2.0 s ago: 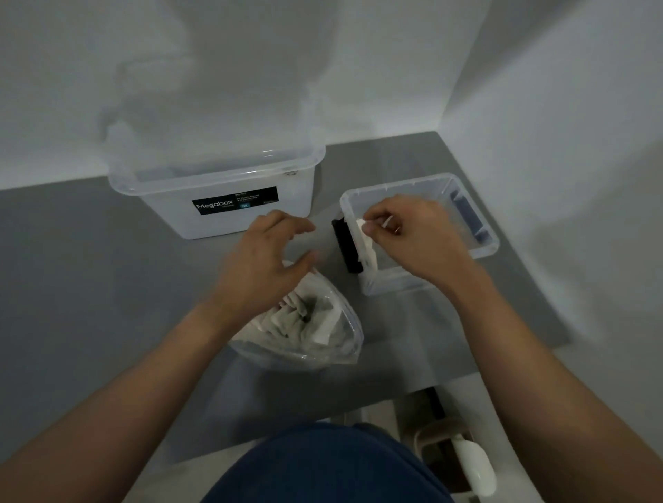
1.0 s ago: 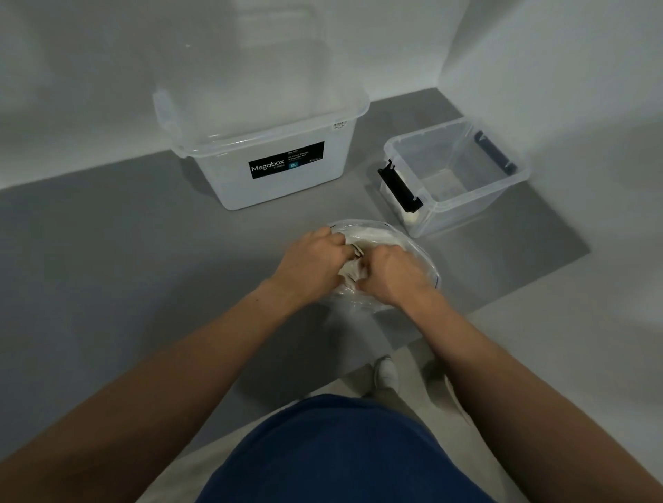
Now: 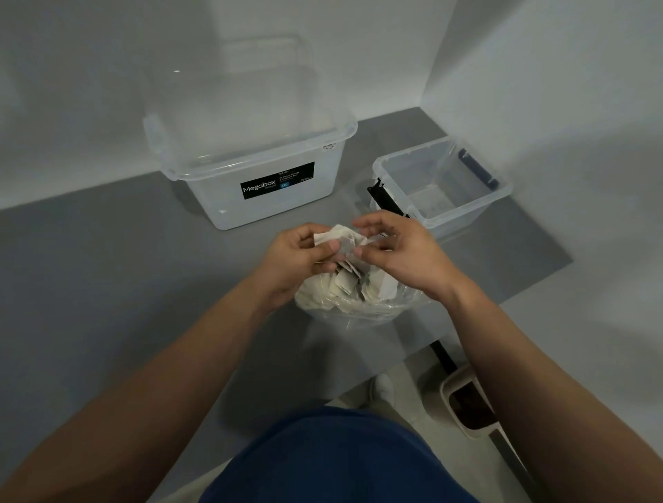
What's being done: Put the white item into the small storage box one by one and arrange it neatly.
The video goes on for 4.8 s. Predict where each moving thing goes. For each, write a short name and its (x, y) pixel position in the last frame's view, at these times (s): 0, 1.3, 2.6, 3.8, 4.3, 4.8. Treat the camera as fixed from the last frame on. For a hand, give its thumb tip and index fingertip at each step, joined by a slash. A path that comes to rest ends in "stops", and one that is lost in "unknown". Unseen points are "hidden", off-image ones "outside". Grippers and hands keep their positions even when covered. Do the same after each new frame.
white tea bag: (354, 247) (435, 166) hidden hidden hidden hidden
white tea bag: (331, 240) (395, 190) (436, 155) (403, 217) hidden hidden
left hand: (337, 247)/(337, 238) (398, 198)/(397, 193) (444, 173)/(438, 161) (438, 219)/(399, 170) (368, 231)/(360, 226) (339, 291)/(337, 274)
right hand: (355, 250)/(353, 225) (452, 154)/(446, 156) (453, 135)/(443, 136) (407, 216)/(403, 216) (426, 206)/(418, 201) (374, 275)/(368, 276)

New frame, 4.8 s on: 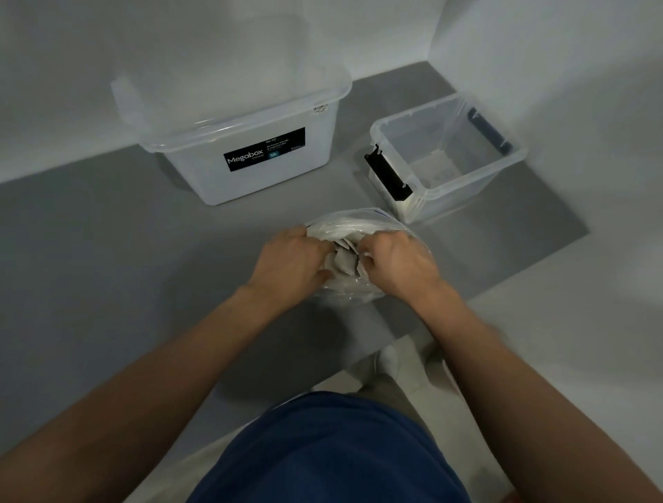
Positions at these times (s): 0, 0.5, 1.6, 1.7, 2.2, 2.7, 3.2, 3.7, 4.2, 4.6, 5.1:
white tea bag: hidden hidden (357, 231) (364, 230) (390, 242) (372, 228) (451, 152) (426, 137) (411, 154) (430, 137) (430, 137)
white tea bag: hidden hidden hidden hidden hidden (374, 192) (395, 146) (386, 122) (394, 137) (411, 136) (430, 119)
left hand: (333, 269)/(331, 251) (334, 253)/(331, 257) (354, 241)/(350, 238) (355, 240)/(352, 232) (361, 244)/(360, 246) (356, 185)/(363, 180) (375, 132)/(384, 130) (374, 112)/(380, 111) (384, 131)/(391, 127) (406, 130)/(406, 131) (435, 147)/(400, 117)
right hand: (370, 252)/(364, 253) (371, 254)/(358, 252) (370, 218)/(365, 215) (381, 216)/(372, 214) (400, 235)/(393, 233) (389, 222)/(380, 216) (471, 149)/(461, 146) (432, 125)/(423, 132) (412, 138)/(410, 144) (425, 109)/(419, 112) (439, 109)/(431, 108)

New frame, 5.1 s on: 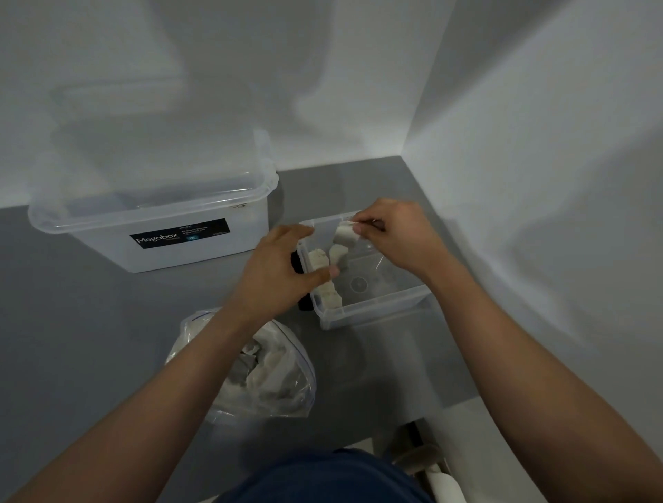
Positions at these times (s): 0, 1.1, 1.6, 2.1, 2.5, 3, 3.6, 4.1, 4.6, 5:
white tea bag: (347, 233) (336, 257) stops
white tea bag: hidden hidden hidden hidden hidden hidden (230, 353) (228, 344) (277, 296) (354, 238)
white tea bag: hidden hidden hidden hidden hidden hidden (191, 351) (196, 351) (263, 311) (285, 263)
left hand: (337, 267)/(314, 227) (299, 287)/(295, 250) (205, 380)/(227, 369) (218, 380)/(237, 357) (215, 370)/(227, 364) (207, 368)/(231, 356) (195, 348)/(202, 351) (205, 355)/(216, 351) (266, 315)/(277, 302) (282, 271)/(292, 262)
right hand: (358, 225)/(352, 221) (346, 246)/(350, 239) (246, 366)/(243, 366) (252, 349)/(255, 350) (245, 352)/(249, 349) (242, 356)/(243, 346) (235, 354)/(232, 336) (230, 328)/(226, 320) (282, 291)/(276, 288) (366, 229)/(366, 228)

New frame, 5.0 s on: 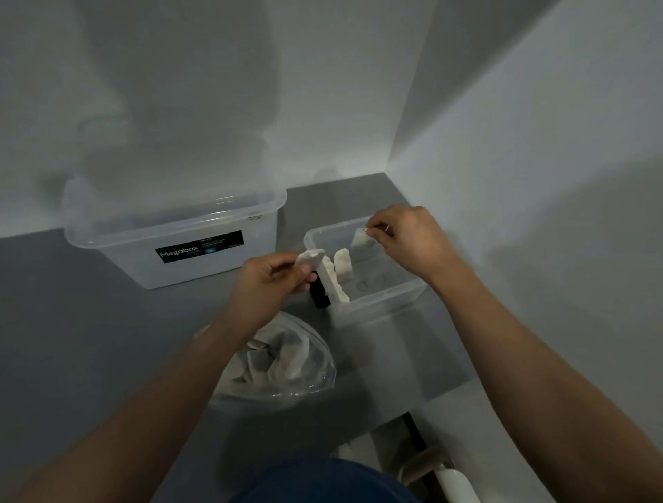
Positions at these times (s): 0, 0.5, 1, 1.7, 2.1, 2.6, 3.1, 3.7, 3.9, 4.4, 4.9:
white tea bag: (362, 239) (344, 267) (350, 262) hidden hidden hidden hidden hidden hidden hidden hidden
white tea bag: (310, 259) (320, 244) (332, 237) (350, 262) (345, 268) stops
white tea bag: hidden hidden hidden hidden hidden hidden hidden hidden hidden (254, 353) (239, 327)
left hand: (305, 268)/(313, 260) (313, 260)/(319, 252) (330, 258)/(334, 243) (350, 298)/(318, 241) (348, 297)/(316, 240) (304, 290)/(297, 261) (242, 370)/(252, 362) (256, 380)/(267, 368) (260, 371)/(265, 368) (244, 349)/(249, 351) (229, 322)/(241, 324)
right hand: (372, 229)/(371, 229) (350, 260)/(346, 262) (341, 216)/(332, 212) (360, 256)/(356, 256) (350, 264)/(348, 262) (352, 260)/(349, 249) (286, 363)/(284, 367) (267, 389)/(284, 366) (263, 386)/(286, 376) (268, 365)/(278, 366) (259, 334)/(253, 332)

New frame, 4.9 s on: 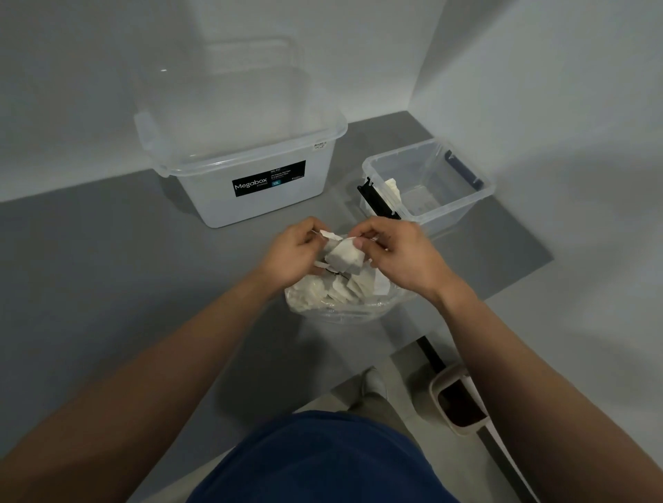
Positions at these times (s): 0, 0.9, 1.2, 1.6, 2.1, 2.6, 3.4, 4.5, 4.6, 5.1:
white tea bag: (346, 256) (415, 185) (433, 158) (407, 207) (402, 209) (429, 191) hidden hidden hidden hidden
white tea bag: (329, 242) (388, 193) (385, 168) (387, 167) (389, 172) (396, 174) (419, 200) (407, 209) (411, 203) (419, 199)
left hand: (320, 238)/(331, 239) (386, 196)/(389, 185) (378, 171)/(377, 166) (379, 172)/(377, 167) (389, 183)/(385, 173) (399, 187)/(387, 181) (385, 176)/(385, 174) (386, 179)/(384, 177) stops
right hand: (358, 240)/(351, 239) (422, 176)/(418, 177) (442, 152)/(437, 152) (412, 200)/(407, 200) (404, 198)/(401, 191) (413, 168)/(406, 166) (420, 195)/(418, 193) (407, 220)/(402, 220) (407, 217)/(403, 213) (400, 221)/(393, 219)

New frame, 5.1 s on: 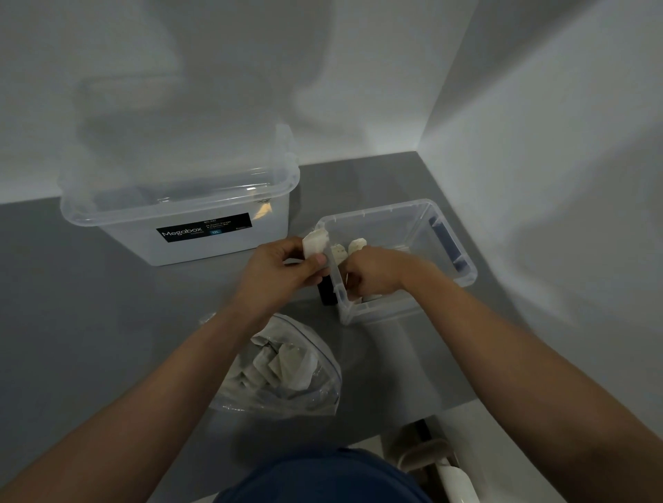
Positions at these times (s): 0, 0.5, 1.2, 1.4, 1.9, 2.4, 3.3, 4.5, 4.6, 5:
white tea bag: (316, 245) (338, 250) (372, 287) (372, 286) (367, 284) stops
white tea bag: hidden hidden hidden hidden hidden hidden (295, 357) (254, 334) (257, 332) (268, 318)
left hand: (322, 258)/(321, 249) (344, 263)/(340, 254) (361, 308)/(331, 238) (362, 308)/(330, 238) (292, 299)/(288, 273) (238, 356)/(240, 342) (285, 353)/(281, 350) (240, 333)/(245, 319) (243, 343)/(257, 320) (268, 336)/(279, 313)
right hand: (353, 294)/(344, 291) (354, 241)/(346, 218) (377, 279)/(374, 277) (375, 278)/(372, 278) (372, 255)/(371, 244) (307, 364)/(305, 352) (302, 366)/(308, 350) (261, 328)/(266, 326) (265, 326)/(269, 322) (282, 319)/(284, 315)

